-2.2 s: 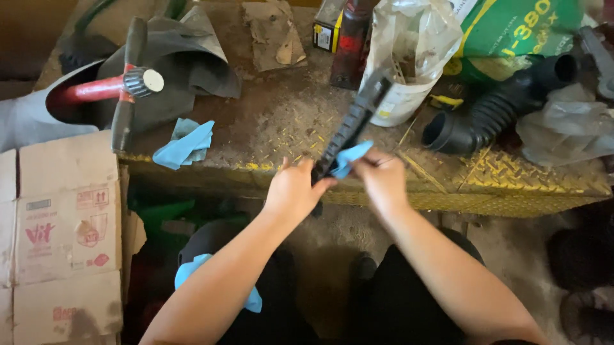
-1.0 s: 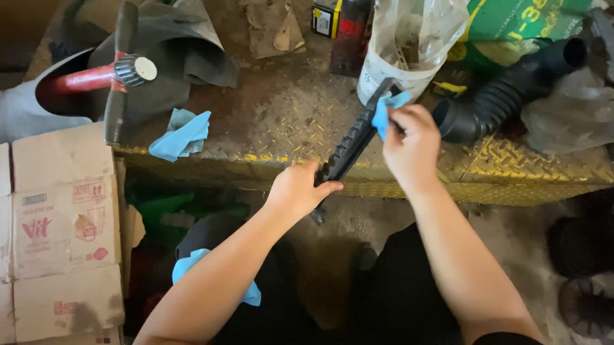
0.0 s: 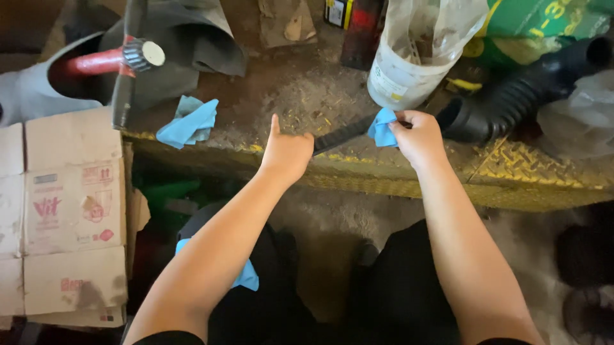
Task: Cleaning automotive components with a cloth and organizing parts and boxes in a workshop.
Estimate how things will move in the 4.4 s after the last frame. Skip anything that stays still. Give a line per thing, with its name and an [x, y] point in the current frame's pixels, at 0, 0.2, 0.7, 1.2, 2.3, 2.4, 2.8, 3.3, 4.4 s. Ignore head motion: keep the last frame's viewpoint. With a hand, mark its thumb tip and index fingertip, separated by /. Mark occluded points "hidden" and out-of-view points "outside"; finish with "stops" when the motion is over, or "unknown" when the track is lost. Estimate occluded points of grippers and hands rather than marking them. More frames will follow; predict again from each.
long black ribbed bar: [336, 138] [332, 140] [339, 122] [332, 122] stops
small blue cleaning cloth: [384, 127] [386, 126] [405, 122] [399, 110] [373, 120] [372, 120] [373, 119] [372, 120] [368, 122]
left hand: [299, 154]/[299, 148] [295, 139]/[297, 135] [305, 136]/[303, 116] [307, 131]/[308, 113] [298, 124]/[304, 120] [299, 125]/[304, 119] [300, 124]/[305, 118] [298, 121]/[304, 117] [300, 117]/[309, 115]
right hand: [390, 121]/[389, 120] [392, 120]/[394, 117] [411, 117]/[412, 115] [406, 116]/[402, 109] [377, 129]/[373, 124] [377, 125]/[372, 122] [376, 126]/[375, 129] [372, 128]/[371, 126] [373, 132]/[366, 126]

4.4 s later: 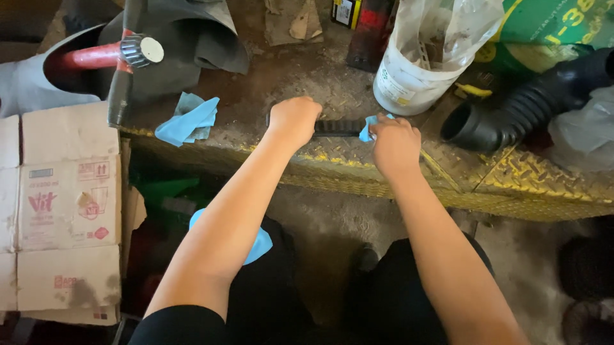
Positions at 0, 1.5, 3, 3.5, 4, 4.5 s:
small blue cleaning cloth: [373, 127] [366, 125] [364, 127] [366, 126] [365, 125] [387, 133]
right hand: [379, 138]/[372, 132] [372, 140]/[361, 122] [366, 139]/[358, 127] [360, 138]/[357, 123] [363, 140]/[356, 126] [401, 125]/[398, 124]

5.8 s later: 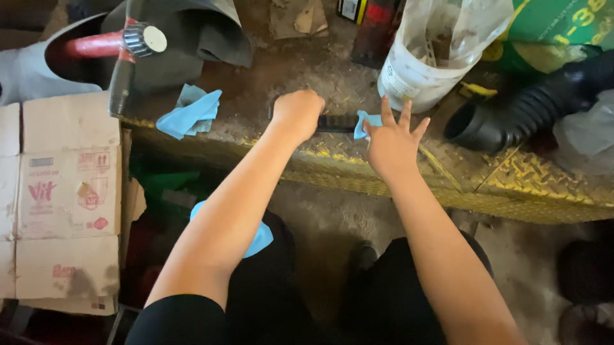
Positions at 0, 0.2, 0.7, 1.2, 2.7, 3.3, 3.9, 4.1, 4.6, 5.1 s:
small blue cleaning cloth: [367, 125] [367, 120] [369, 122] [363, 126] [364, 124] [367, 122] [364, 125] [360, 124] [358, 127] [356, 130]
right hand: [372, 138]/[364, 128] [371, 138]/[362, 121] [367, 137]/[361, 122] [366, 141]/[359, 119] [366, 140]/[360, 121] [368, 139]/[361, 119] [363, 144]/[358, 120] [361, 144]/[356, 118] [359, 142]/[351, 127] [359, 143]/[355, 123]

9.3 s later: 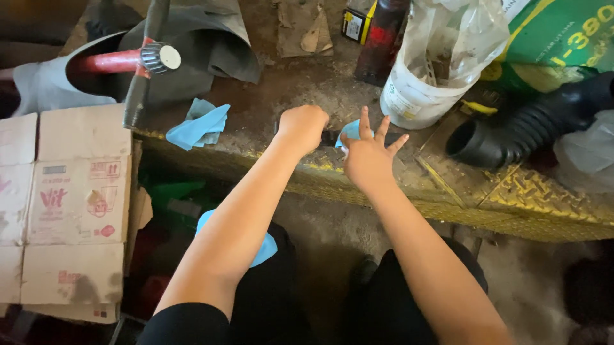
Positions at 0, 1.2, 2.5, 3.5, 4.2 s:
small blue cleaning cloth: [352, 134] [351, 132] [341, 132] [342, 137] [340, 133]
right hand: [353, 156]/[341, 140] [343, 150]/[339, 138] stops

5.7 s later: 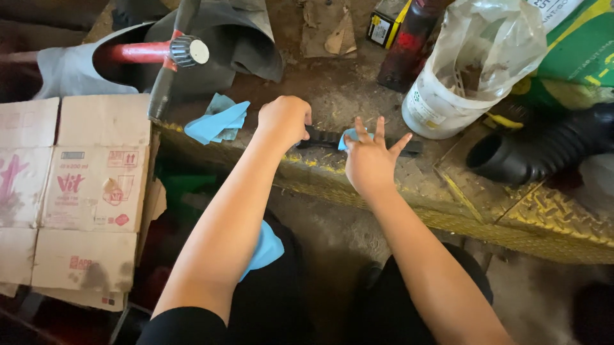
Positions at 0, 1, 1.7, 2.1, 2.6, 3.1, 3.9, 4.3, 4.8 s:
small blue cleaning cloth: [353, 139] [352, 136] [349, 139] [354, 135] [358, 139] [373, 142] [337, 138] stops
left hand: [304, 138]/[305, 124] [302, 139]/[303, 127] [298, 132]/[301, 126] [297, 123]/[301, 123] [301, 131]/[305, 126] [304, 134]/[304, 127] [305, 135]/[308, 127] [302, 124]/[305, 122] [300, 125]/[305, 121]
right hand: [355, 153]/[347, 142] [354, 150]/[349, 131] [352, 155]/[345, 142] [347, 147]/[344, 143] [348, 154]/[350, 149] [387, 136]/[379, 138] [347, 144]/[340, 132] [343, 147]/[338, 137] [343, 154]/[339, 144]

